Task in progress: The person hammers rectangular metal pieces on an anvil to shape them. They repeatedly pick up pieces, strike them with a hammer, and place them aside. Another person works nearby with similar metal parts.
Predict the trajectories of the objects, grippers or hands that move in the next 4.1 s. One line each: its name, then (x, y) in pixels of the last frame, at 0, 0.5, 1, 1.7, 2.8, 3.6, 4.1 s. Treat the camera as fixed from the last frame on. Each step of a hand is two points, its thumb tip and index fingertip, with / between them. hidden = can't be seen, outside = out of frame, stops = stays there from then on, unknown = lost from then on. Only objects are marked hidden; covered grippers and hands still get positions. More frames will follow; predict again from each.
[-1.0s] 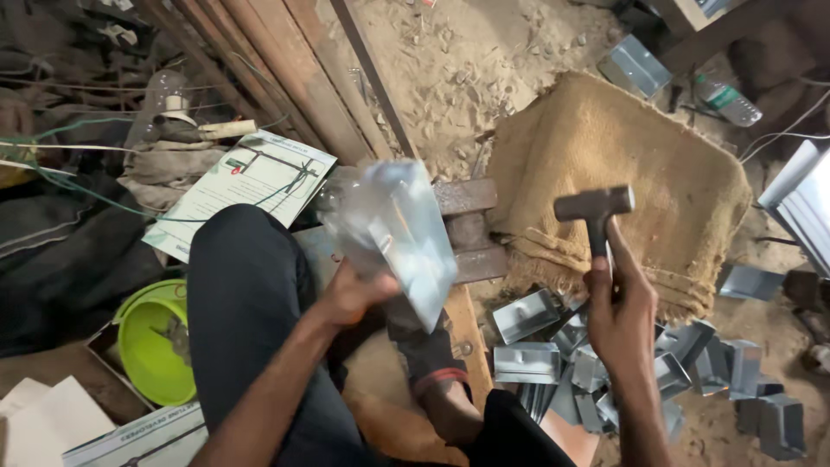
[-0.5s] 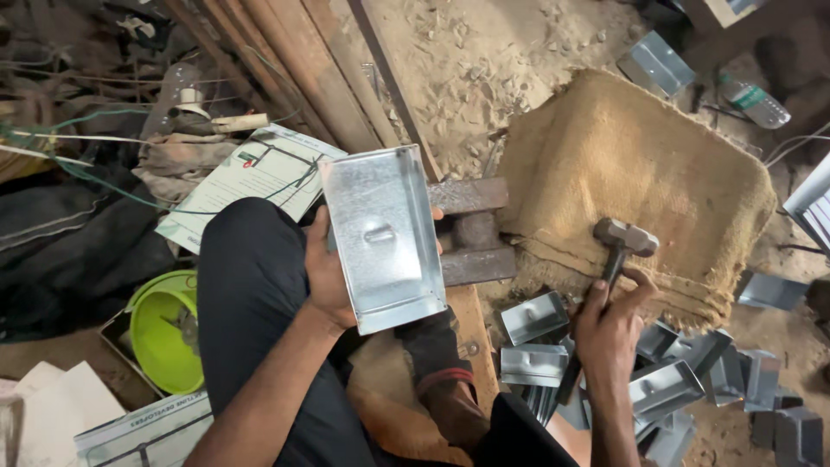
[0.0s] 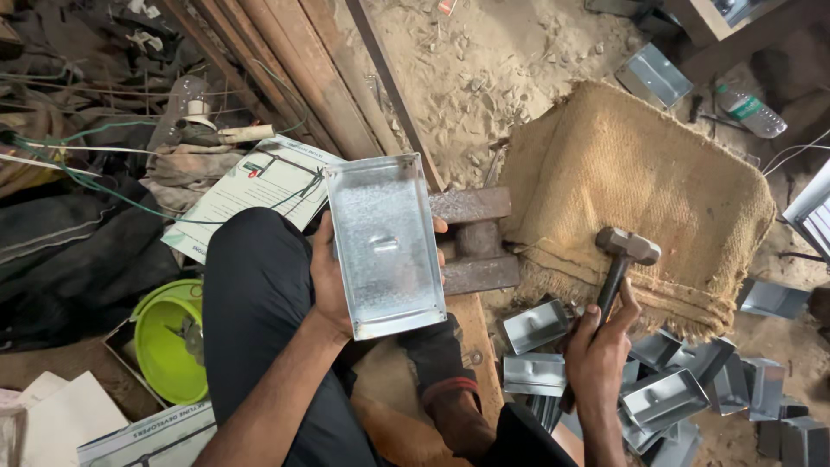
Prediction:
rectangular sheet-metal box: (385, 245) (422, 244) (456, 255) (438, 229) outside (698, 226) (718, 250)
hammer: (613, 276) (602, 294) stops
rusty rail-section anvil: (469, 241) (469, 241) (469, 241) (469, 241) (418, 259) (409, 267) (390, 267)
left hand: (328, 205)/(424, 199) (415, 244)/(412, 201) (450, 267)/(419, 203) (394, 234)/(378, 197) (422, 234)/(414, 196) (397, 248)/(375, 206) (393, 243)/(382, 202)
right hand: (594, 307)/(624, 284) (548, 313)/(545, 273) (510, 249)/(492, 225) (497, 300)/(475, 272) (798, 460)/(814, 438) (686, 283)/(692, 267) (714, 311)/(727, 292)

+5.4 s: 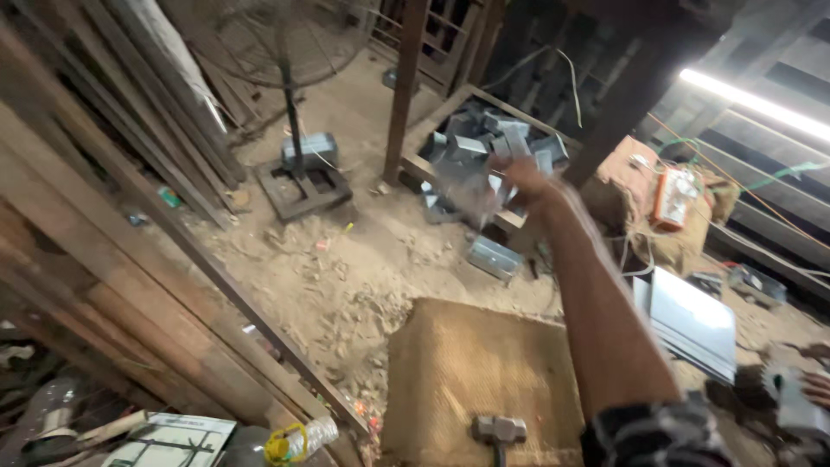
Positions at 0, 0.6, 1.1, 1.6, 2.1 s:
left hand: outside/(272, 427) outside outside outside outside/(302, 460)
right hand: (503, 192)/(498, 189) (650, 437)/(619, 427) outside outside outside

